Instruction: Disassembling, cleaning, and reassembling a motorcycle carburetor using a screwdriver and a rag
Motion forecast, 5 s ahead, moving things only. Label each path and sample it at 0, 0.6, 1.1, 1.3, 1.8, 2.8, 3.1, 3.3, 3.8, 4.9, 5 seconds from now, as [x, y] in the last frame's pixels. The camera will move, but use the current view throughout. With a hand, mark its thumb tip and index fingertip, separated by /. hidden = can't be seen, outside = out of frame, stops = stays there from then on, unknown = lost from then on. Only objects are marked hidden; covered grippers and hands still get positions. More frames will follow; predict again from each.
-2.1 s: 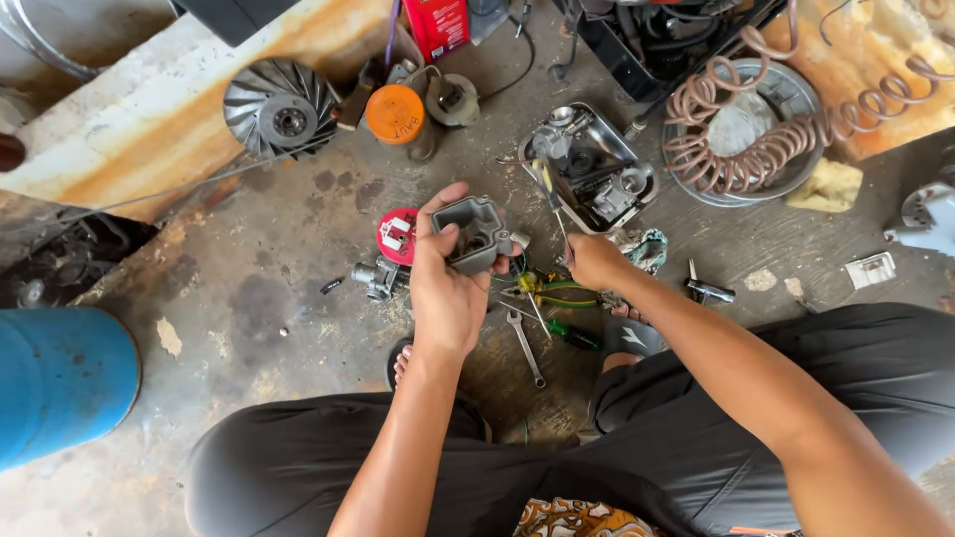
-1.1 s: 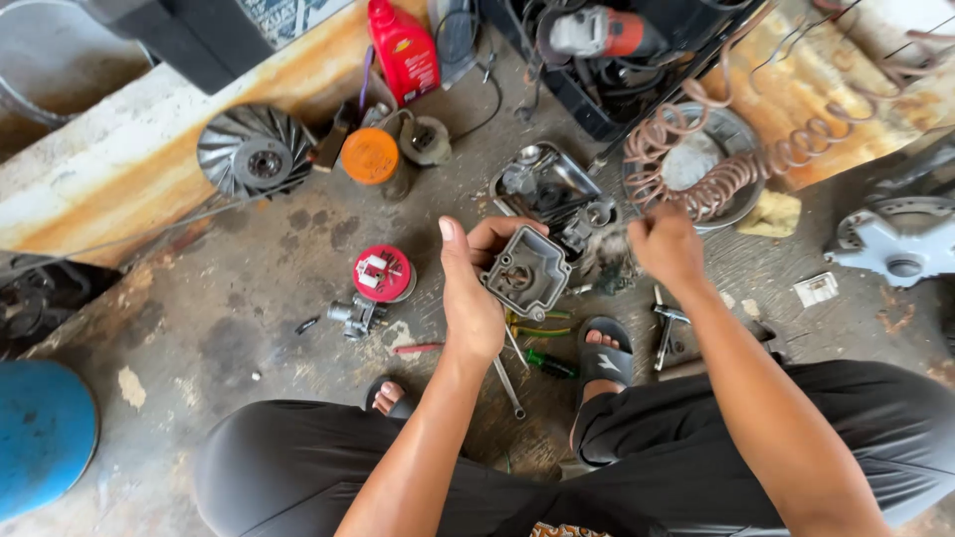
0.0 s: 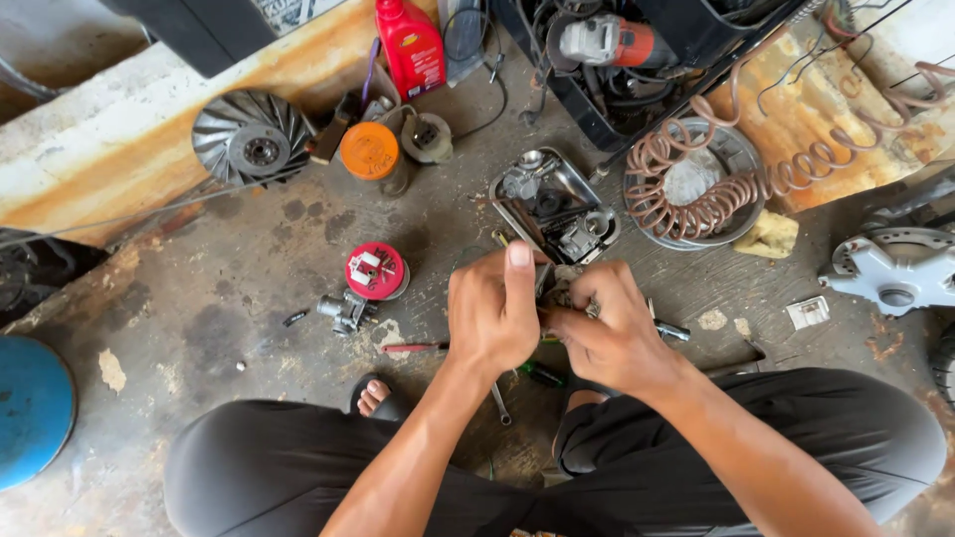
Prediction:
gray metal carburetor float bowl: [540, 286] [557, 289] [576, 286] [586, 289] [577, 296] [566, 308] [564, 304] [567, 305] [490, 279] [559, 325] [562, 323]
dirty white and teal rag: [575, 298] [700, 262] [628, 327] [641, 299] [707, 332] [627, 369] [635, 368] [640, 350] [701, 390] [687, 419] [702, 421]
left hand: [510, 252]/[546, 274] [488, 262]/[568, 248] [574, 299]/[591, 258] [575, 287]/[597, 267] [513, 267]/[590, 262] [526, 336]/[587, 260] [516, 318]/[584, 259] [519, 300]/[586, 260] [468, 272]/[499, 240] [440, 296]/[563, 278] [441, 294]/[568, 279]
right hand: [546, 317]/[552, 322] [659, 268]/[673, 271] [581, 309]/[582, 272] [585, 308]/[595, 299] [638, 309]/[662, 291] [570, 326]/[564, 338] [562, 320]/[564, 334] [563, 324]/[568, 337] [647, 335]/[636, 342] [634, 353]/[649, 328] [636, 346]/[649, 326]

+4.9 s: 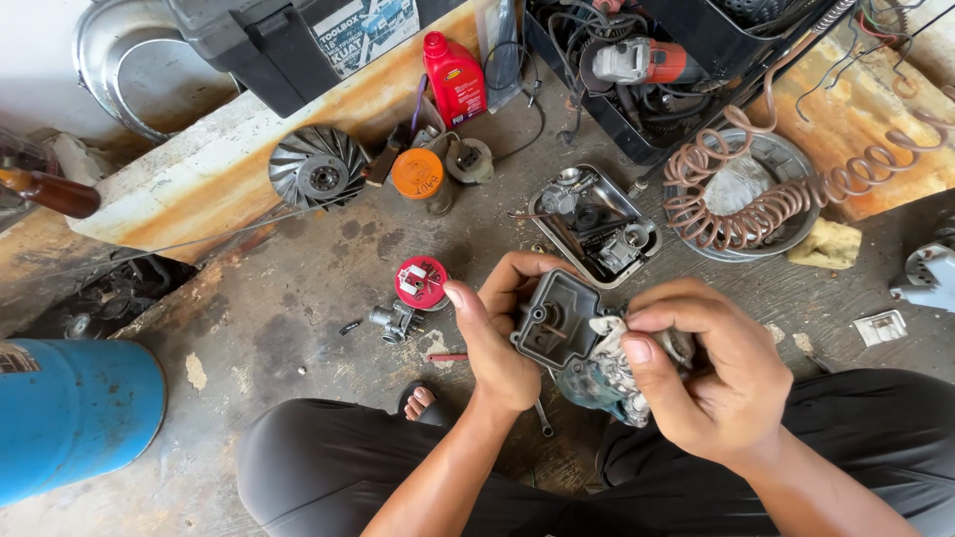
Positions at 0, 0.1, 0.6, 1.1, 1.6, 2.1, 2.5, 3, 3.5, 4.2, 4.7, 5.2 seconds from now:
gray metal carburetor float bowl: [557, 319] [560, 318] [565, 304] [555, 322] [570, 315] [576, 326] [564, 314] [551, 314] [556, 315] [550, 308] [553, 304] [557, 296]
dirty white and teal rag: [615, 370] [625, 370] [602, 355] [634, 361] [695, 310] [639, 316] [629, 320] [596, 330] [603, 333] [583, 334] [595, 311] [592, 306]
left hand: [446, 292]/[563, 277] [447, 290]/[569, 279] [467, 289]/[574, 270] [462, 260]/[582, 274] [518, 272]/[609, 254] [538, 286]/[590, 286] [536, 259]/[582, 288] [497, 244]/[578, 282] [521, 254]/[572, 287] [533, 252]/[561, 289] [537, 259]/[566, 293] [537, 254]/[568, 301]
right hand: [628, 344]/[640, 320] [629, 338]/[638, 317] [584, 344]/[591, 315] [660, 323]/[690, 297] [747, 257]/[787, 232] [630, 281]/[655, 271] [604, 313]/[592, 299] [589, 313]/[564, 298] [604, 320]/[577, 299] [595, 321]/[578, 294] [597, 303]/[594, 287] [600, 305]/[578, 296]

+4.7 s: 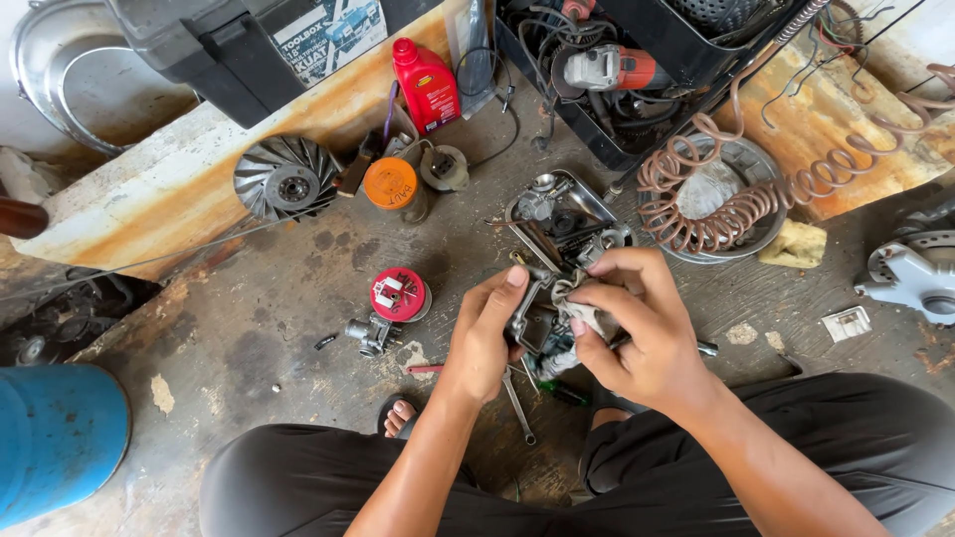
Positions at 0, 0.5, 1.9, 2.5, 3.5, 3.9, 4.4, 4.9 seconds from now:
dirty white and teal rag: [575, 321] [571, 316] [558, 316] [558, 340] [540, 336] [549, 338] [551, 319] [550, 326]
left hand: [515, 269]/[545, 301] [515, 264]/[548, 309] [499, 257]/[540, 292] [517, 283]/[548, 311] [505, 279]/[531, 313] [506, 287]/[534, 300] [499, 289]/[529, 303] [514, 273]/[533, 320]
right hand: [577, 312]/[572, 297] [580, 314]/[557, 306] [566, 325]/[565, 286] [572, 326]/[549, 311] [552, 329]/[534, 314] [568, 330]/[529, 322] [549, 322]/[526, 318] [539, 321]/[529, 314]

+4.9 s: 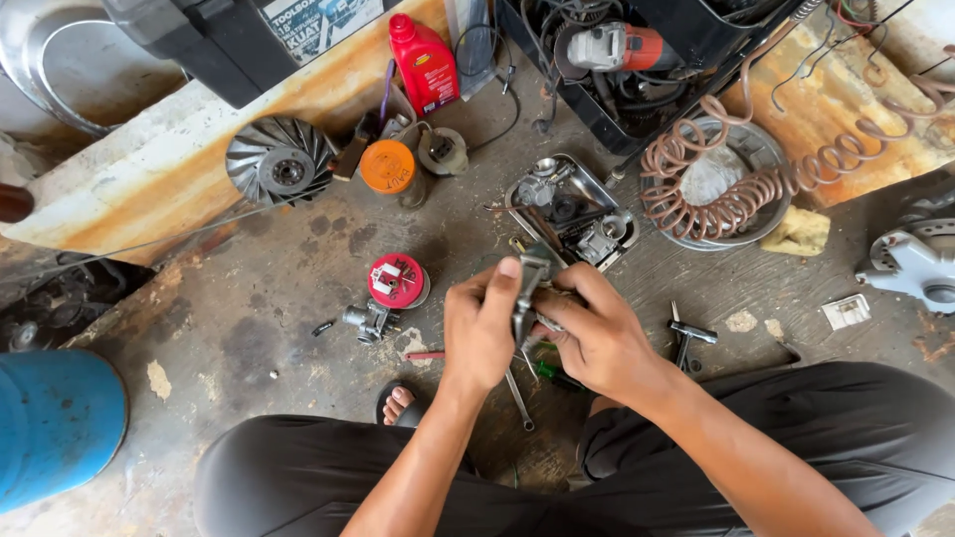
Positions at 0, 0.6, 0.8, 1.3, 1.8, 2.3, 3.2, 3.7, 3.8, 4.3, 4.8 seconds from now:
gray metal carburetor float bowl: [531, 291] [536, 316] [527, 329] [521, 330] [520, 316] [523, 304] [522, 313] [522, 308] [521, 306] [515, 300] [532, 322]
dirty white and teal rag: [552, 321] [565, 353] [605, 352] [610, 347] [564, 360] [556, 364] [585, 343] [557, 322] [551, 322] [542, 324] [653, 308]
left hand: [515, 266]/[535, 314] [513, 297]/[545, 287] [499, 308]/[562, 299] [484, 294]/[563, 298] [485, 282]/[550, 281] [483, 279]/[541, 262] [473, 278]/[554, 274] [469, 279]/[534, 275] [469, 272]/[529, 271] [465, 267]/[522, 274] [497, 272]/[575, 298]
right hand: [541, 315]/[531, 308] [547, 341]/[566, 343] [597, 334]/[615, 325] [634, 336]/[619, 315] [555, 363]/[538, 353] [553, 346]/[538, 344] [605, 327]/[593, 318] [549, 348]/[523, 347] [540, 358]/[514, 358] [529, 358]/[506, 351] [708, 280]/[697, 271]

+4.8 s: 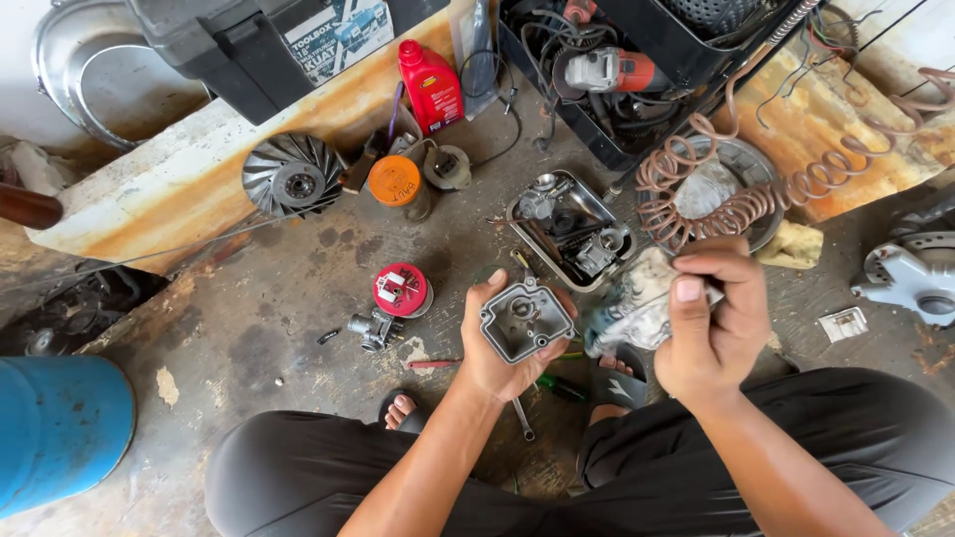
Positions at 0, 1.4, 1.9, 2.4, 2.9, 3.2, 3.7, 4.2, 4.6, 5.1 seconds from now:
gray metal carburetor float bowl: [525, 321] [538, 327] [535, 326] [533, 324] [533, 335] [535, 339] [538, 334] [534, 317] [546, 307] [540, 305]
dirty white and teal rag: [639, 303] [628, 317] [622, 321] [616, 325] [600, 349] [600, 349] [606, 342] [590, 343] [597, 344] [573, 328]
left hand: [492, 272]/[567, 298] [504, 274]/[561, 309] [505, 272]/[560, 304] [499, 272]/[571, 305] [503, 274]/[563, 308] [502, 289]/[569, 307] [508, 299]/[576, 301] [504, 291]/[571, 279] [513, 291]/[569, 257] [517, 278]/[569, 256]
right hand: [688, 276]/[679, 268] [660, 283]/[645, 270] [657, 286]/[636, 277] [646, 291]/[626, 281] [619, 316]/[597, 307] [608, 328]/[588, 314] [605, 339]/[598, 307] [569, 342]/[571, 315] [596, 324]/[596, 315] [569, 330]/[547, 314]

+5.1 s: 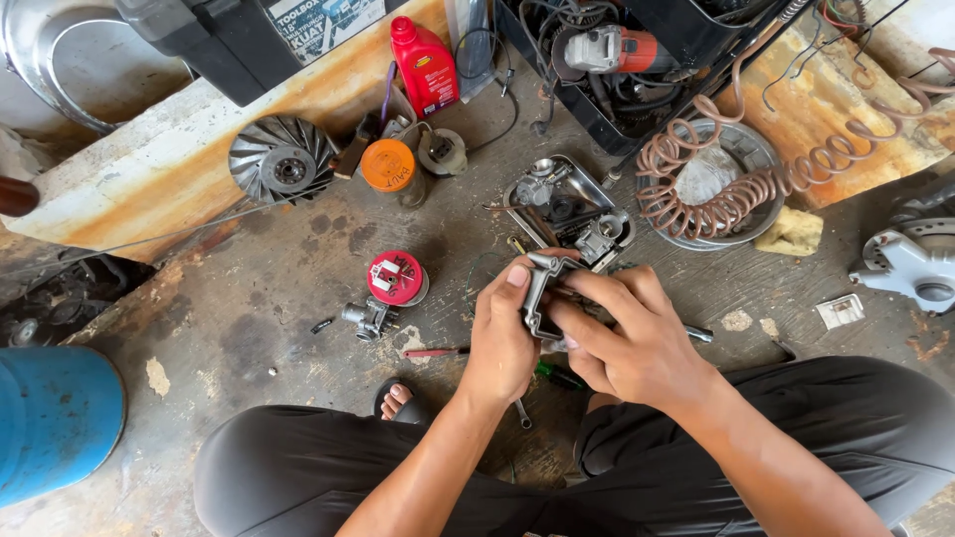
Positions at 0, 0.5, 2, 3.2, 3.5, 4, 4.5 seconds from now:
gray metal carburetor float bowl: [543, 298] [545, 302] [400, 303] [379, 307] [444, 315] [524, 338] [522, 345]
dirty white and teal rag: [575, 321] [590, 317] [617, 276] stops
yellow-knobbed screw with spring: hidden hidden hidden [509, 279] [538, 284] [582, 340] [548, 326]
left hand: [520, 270]/[573, 248] [519, 287]/[567, 258] [414, 306]/[400, 280] [366, 318]/[356, 283] [444, 297]/[452, 272] [542, 322]/[556, 304] [522, 315]/[534, 315]
right hand: [574, 326]/[551, 309] [581, 328]/[556, 310] [543, 257]/[548, 254] [515, 287]/[520, 284] [545, 279]/[534, 285] [589, 339]/[580, 347] [589, 323]/[563, 336]

